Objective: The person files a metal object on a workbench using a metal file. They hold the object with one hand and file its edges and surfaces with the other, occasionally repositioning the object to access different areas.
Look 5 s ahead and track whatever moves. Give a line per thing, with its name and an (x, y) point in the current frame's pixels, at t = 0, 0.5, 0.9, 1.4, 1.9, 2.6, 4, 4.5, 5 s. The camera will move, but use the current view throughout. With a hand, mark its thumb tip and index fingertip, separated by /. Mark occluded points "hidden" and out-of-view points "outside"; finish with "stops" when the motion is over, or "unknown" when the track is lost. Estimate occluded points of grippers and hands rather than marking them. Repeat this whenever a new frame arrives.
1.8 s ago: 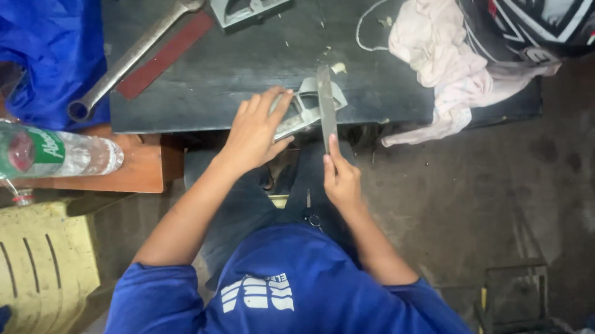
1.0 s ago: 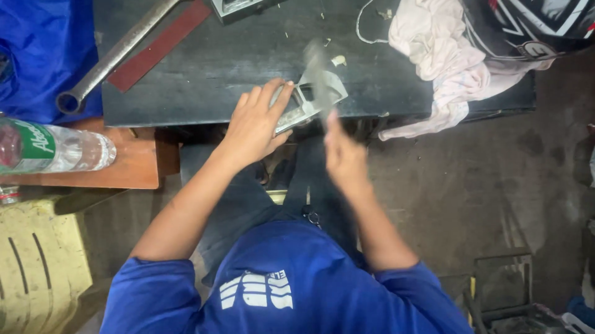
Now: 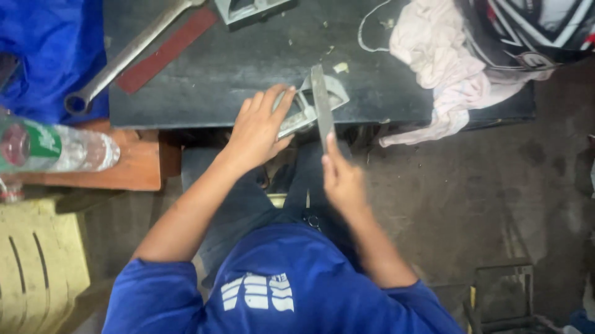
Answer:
gray curved metal casting: (307, 105) (304, 106) (302, 105) (312, 99) (304, 102) (374, 104) (362, 82) (364, 84) (369, 80)
flat metal file: (327, 128) (319, 80) (320, 85) (368, 163) (364, 162) (379, 176) (365, 144) (361, 130) (369, 97)
left hand: (287, 137)/(293, 89) (290, 139)/(287, 87) (296, 137)/(275, 85) (295, 128)/(293, 81) (302, 130)/(323, 70) (381, 73)/(387, 90) (357, 44)/(370, 57) (360, 44)/(375, 55) (373, 47)/(384, 59)
right hand: (327, 154)/(329, 130) (324, 119)/(320, 94) (325, 120)/(321, 95) (373, 191)/(373, 167) (381, 187)/(374, 163) (389, 196)/(377, 164) (371, 163)/(368, 125) (369, 162)/(367, 122) (393, 161)/(377, 108)

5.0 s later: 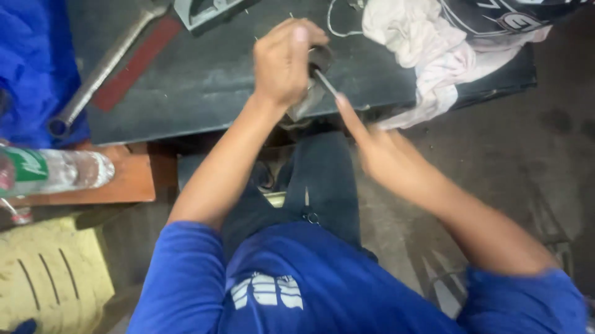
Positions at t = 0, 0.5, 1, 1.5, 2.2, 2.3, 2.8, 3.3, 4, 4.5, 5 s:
gray curved metal casting: (314, 74) (327, 66) (312, 78) (312, 81) (325, 89) (329, 88) (345, 55) (332, 67) (327, 72) stops
flat metal file: (332, 90) (326, 84) (352, 124) (341, 110) (354, 79) (361, 83) (354, 90) (346, 104) (351, 114) (355, 123) (352, 101)
left hand: (306, 40)/(330, 50) (314, 52)/(335, 62) (301, 32)/(327, 50) (301, 21)/(324, 39) (372, 14)/(357, 33) (385, 19)/(368, 28) (331, 81)/(331, 51) (301, 87)/(308, 71) (304, 97)/(309, 67) (307, 100)/(313, 66) (307, 96)/(312, 74)
right hand: (366, 152)/(340, 100) (351, 141)/(330, 99) (381, 177)/(365, 131) (368, 165)/(351, 121) (383, 124)/(364, 81) (379, 115)/(369, 79) (358, 120)/(358, 89) (351, 133)/(348, 104) (361, 141)/(357, 112) (367, 152)/(362, 123) (361, 133)/(357, 111)

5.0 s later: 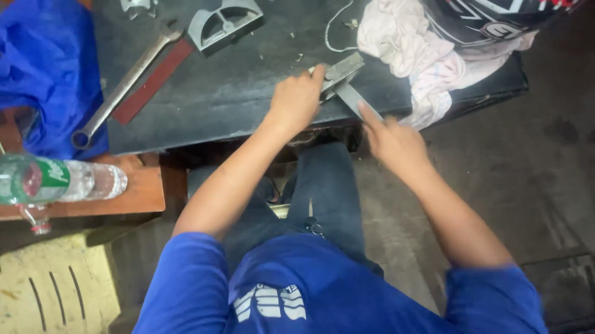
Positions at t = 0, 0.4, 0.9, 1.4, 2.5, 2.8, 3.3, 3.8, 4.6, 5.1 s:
gray curved metal casting: (331, 75) (332, 76) (320, 76) stops
flat metal file: (356, 102) (365, 126) (370, 173) (335, 130) (362, 188) (363, 188) (364, 189) (310, 123) (312, 126) (308, 109)
left hand: (314, 100)/(317, 79) (314, 106)/(318, 77) (317, 104)/(307, 67) (313, 77)/(309, 75) (309, 73)/(299, 78) (307, 74)/(306, 60) (307, 72)/(309, 62) (307, 73)/(309, 62) (306, 72)/(307, 61) (306, 74)/(308, 67)
right hand: (366, 132)/(361, 112) (379, 156)/(374, 136) (373, 195)/(375, 172) (349, 161)/(342, 131) (326, 141)/(305, 98) (317, 127)/(299, 100) (323, 139)/(296, 99) (316, 137)/(293, 106) (322, 142)/(299, 105) (330, 147)/(307, 107)

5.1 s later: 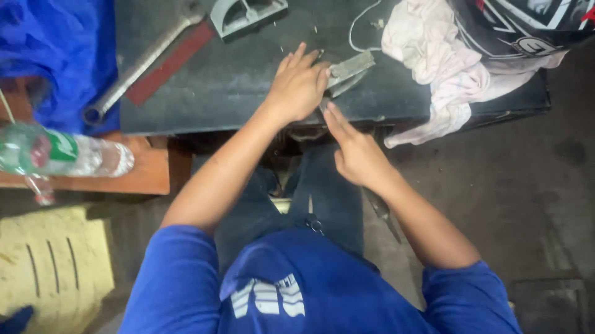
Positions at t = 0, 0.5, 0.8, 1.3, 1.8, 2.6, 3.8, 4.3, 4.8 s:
flat metal file: (324, 107) (362, 176) (363, 183) (364, 193) (329, 128) hidden (371, 189) (359, 187) (364, 186)
right hand: (342, 148)/(324, 104) (326, 124)/(317, 97) (326, 119)/(317, 96) (325, 133)/(310, 94) (334, 139)/(317, 96) (322, 120)/(320, 98) (332, 142)/(318, 93) (328, 142)/(312, 98) (334, 136)/(318, 89)

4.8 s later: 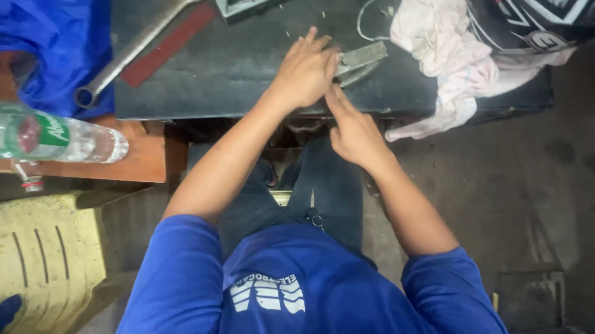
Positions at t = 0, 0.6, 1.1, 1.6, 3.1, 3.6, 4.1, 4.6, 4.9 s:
gray curved metal casting: (348, 62) (343, 71) (326, 75) (317, 63) (267, 48) (271, 44) (275, 41) (289, 58) (295, 59)
flat metal file: (370, 184) (392, 185) (369, 195) (353, 191) (389, 68) (376, 41) (378, 40) (381, 44) (383, 47)
left hand: (337, 59)/(340, 53) (318, 55)/(315, 71) (295, 74)/(294, 66) (281, 63)/(288, 59) (256, 72)/(216, 31) (254, 48)/(234, 68) (254, 52)/(251, 42) (263, 69)/(265, 47) (287, 108)/(281, 77)
right hand: (340, 133)/(326, 84) (396, 211)/(391, 167) (363, 207)/(370, 191) (359, 202)/(370, 214) (393, 104)/(385, 82) (378, 64)/(379, 40) (381, 63)/(384, 36) (384, 63)/(390, 37) (383, 64)/(389, 37)

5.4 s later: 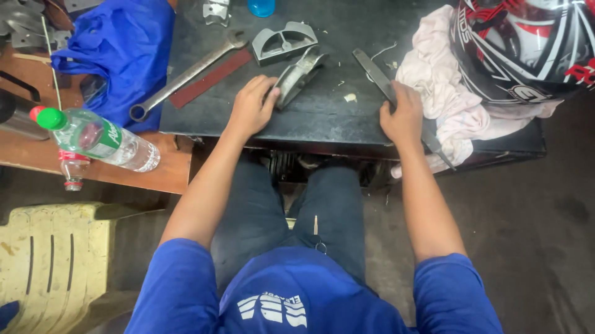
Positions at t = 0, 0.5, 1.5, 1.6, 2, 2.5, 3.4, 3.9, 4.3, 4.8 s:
gray curved metal casting: (297, 76) (298, 80) (304, 92) (305, 94) (306, 91) (302, 96) stops
flat metal file: (386, 88) (381, 78) (369, 94) (366, 98) (325, 101) (332, 125) (337, 138) (318, 122) (325, 130) (325, 127)
left hand: (278, 90)/(281, 82) (282, 102)/(279, 77) (301, 105)/(295, 81) (303, 106)/(291, 83) (302, 103)/(296, 81) (301, 103)/(298, 81) (300, 87)/(295, 83) stops
right hand: (386, 103)/(392, 82) (389, 98)/(390, 79) (378, 102)/(380, 97) (376, 107)/(378, 101) (347, 127)/(331, 108) (351, 145)/(335, 124) (363, 169)/(345, 136) (351, 163)/(329, 131) (356, 170)/(336, 136) (357, 167)/(336, 135)

